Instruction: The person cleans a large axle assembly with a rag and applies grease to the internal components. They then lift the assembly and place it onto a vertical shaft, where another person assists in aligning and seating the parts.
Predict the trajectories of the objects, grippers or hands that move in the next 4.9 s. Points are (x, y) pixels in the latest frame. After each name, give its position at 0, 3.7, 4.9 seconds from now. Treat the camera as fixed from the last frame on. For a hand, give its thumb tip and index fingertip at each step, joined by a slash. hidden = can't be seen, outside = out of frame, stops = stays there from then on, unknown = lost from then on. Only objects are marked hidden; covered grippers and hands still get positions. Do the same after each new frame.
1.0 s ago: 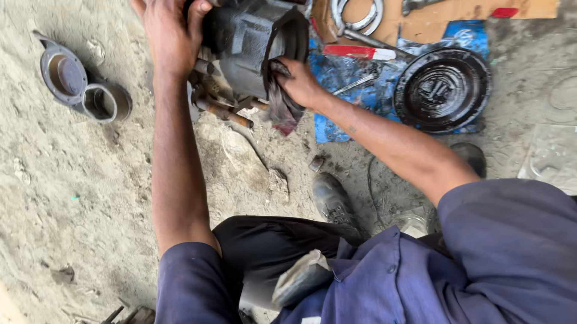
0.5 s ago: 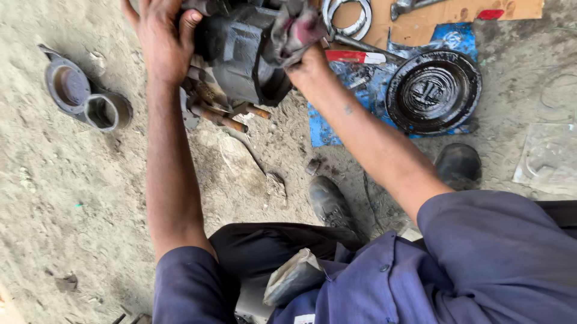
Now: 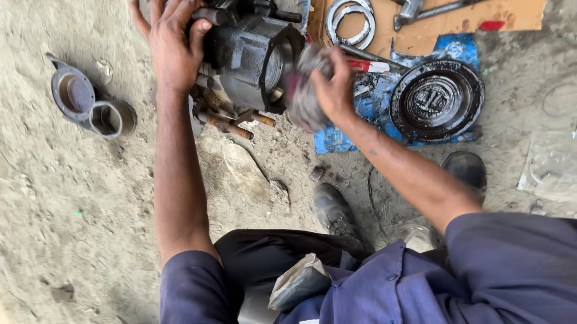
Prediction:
dark metal wheel hub with studs: (242, 61) (226, 123) (226, 123)
dirty grey-maroon rag: (308, 88) (212, 91) (172, 97)
right hand: (314, 74)/(314, 59) (221, 90)/(209, 82) (136, 111)/(145, 106)

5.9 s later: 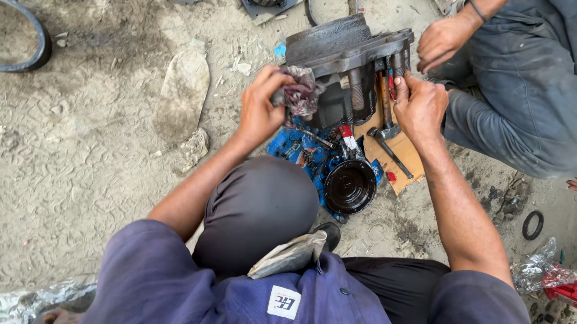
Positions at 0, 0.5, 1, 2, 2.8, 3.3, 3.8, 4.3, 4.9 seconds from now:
dark metal wheel hub with studs: (343, 70) (344, 71) (346, 73) (349, 69) (343, 84) (337, 81) (332, 78) (355, 73) (346, 78)
dirty grey-maroon rag: (300, 90) (275, 77) (286, 79) (271, 71) (276, 79) (238, 130) (301, 167) (296, 159) (293, 165)
left hand: (277, 103)/(289, 84) (317, 102)/(326, 87) (300, 94)/(306, 80) (270, 78)/(279, 65) (266, 86)/(278, 68) (243, 115)/(234, 105) (293, 169)/(302, 163) (293, 172)/(309, 168) (287, 170)/(300, 168)
right hand: (397, 77)/(401, 74) (399, 80)/(402, 84) (402, 81)/(404, 85) (409, 86)/(406, 88) (407, 86)/(410, 96) unknown

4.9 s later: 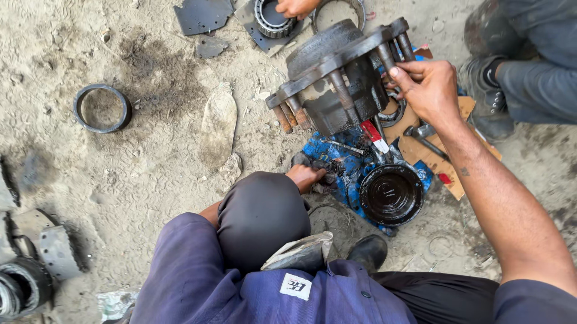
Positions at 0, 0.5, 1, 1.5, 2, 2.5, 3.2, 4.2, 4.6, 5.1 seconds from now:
right hand: (393, 71)/(393, 65) (391, 71)/(391, 69) (389, 72)/(392, 69) (387, 71)/(394, 82) (389, 71)/(392, 78) (388, 73)/(394, 75) (385, 74)/(393, 79) (383, 72)/(394, 79) (387, 75)/(390, 73) (391, 72)/(390, 74)

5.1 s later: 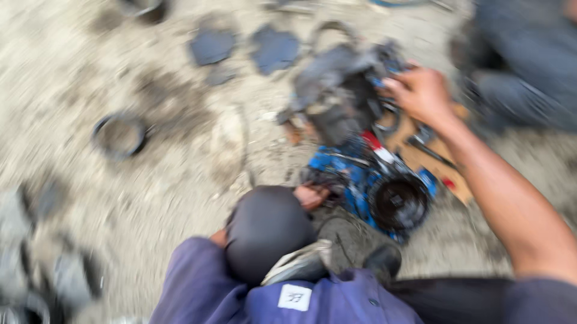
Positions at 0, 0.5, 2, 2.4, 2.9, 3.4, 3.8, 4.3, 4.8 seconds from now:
dark metal wheel hub with studs: (335, 93) (338, 91) (337, 87) (335, 97) (335, 83) (333, 87) (406, 125) (554, 198) outside
left hand: (317, 199)/(324, 190) (284, 146)/(288, 149) (280, 118)/(288, 136) (282, 133)/(295, 145) (273, 104)/(284, 129) (263, 88)/(274, 108) (342, 45)/(334, 84) (569, 91)/(513, 132) outside
right hand: (388, 85)/(386, 86) (420, 52)/(423, 60) (384, 40)/(392, 56) (384, 50)/(391, 64) (382, 33)/(387, 49) (384, 29)/(382, 53) (496, 128)/(476, 157) outside outside

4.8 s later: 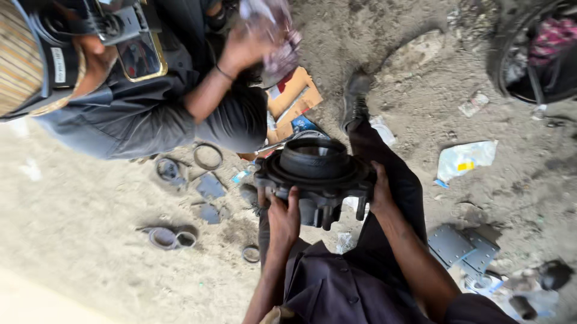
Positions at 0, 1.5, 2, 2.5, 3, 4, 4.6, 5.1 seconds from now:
dark metal wheel hub with studs: (315, 178) (337, 70) (289, 48) outside outside outside outside outside
left hand: (295, 189)/(286, 201) (383, 34)/(344, 66) outside/(288, 36) outside outside outside outside outside
right hand: (376, 167)/(362, 166) (393, 87)/(372, 88) (356, 62)/(334, 64) (351, 27)/(328, 28) (367, 5)/(345, 4) outside outside outside

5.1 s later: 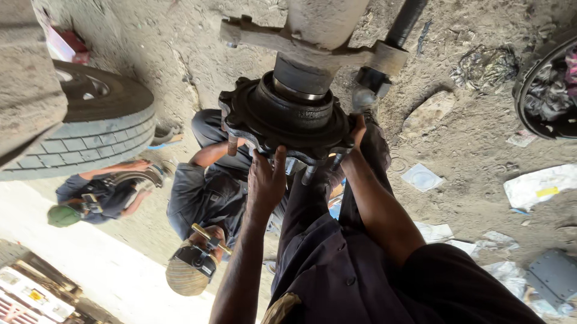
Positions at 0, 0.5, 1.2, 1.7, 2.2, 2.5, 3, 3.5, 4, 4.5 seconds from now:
dark metal wheel hub with studs: (288, 121) (286, 120) (249, 124) (241, 143) (247, 170) (247, 170) (251, 175) (278, 135) (278, 146) (279, 143)
left hand: (281, 146)/(264, 152) (280, 151)/(268, 162) (268, 149)/(257, 158) (257, 157)/(249, 164) (266, 214)/(248, 210) (300, 205)/(306, 199) (339, 180)/(347, 166) (342, 165)/(343, 146) (332, 168)/(333, 154) (334, 164)/(333, 150)
right hand: (354, 112)/(342, 115) (357, 112)/(343, 112) (363, 115)/(341, 122) (365, 121)/(369, 119) (327, 138)/(327, 129) (237, 147)/(232, 140) (224, 174)/(222, 162) (233, 170)/(232, 152) stops

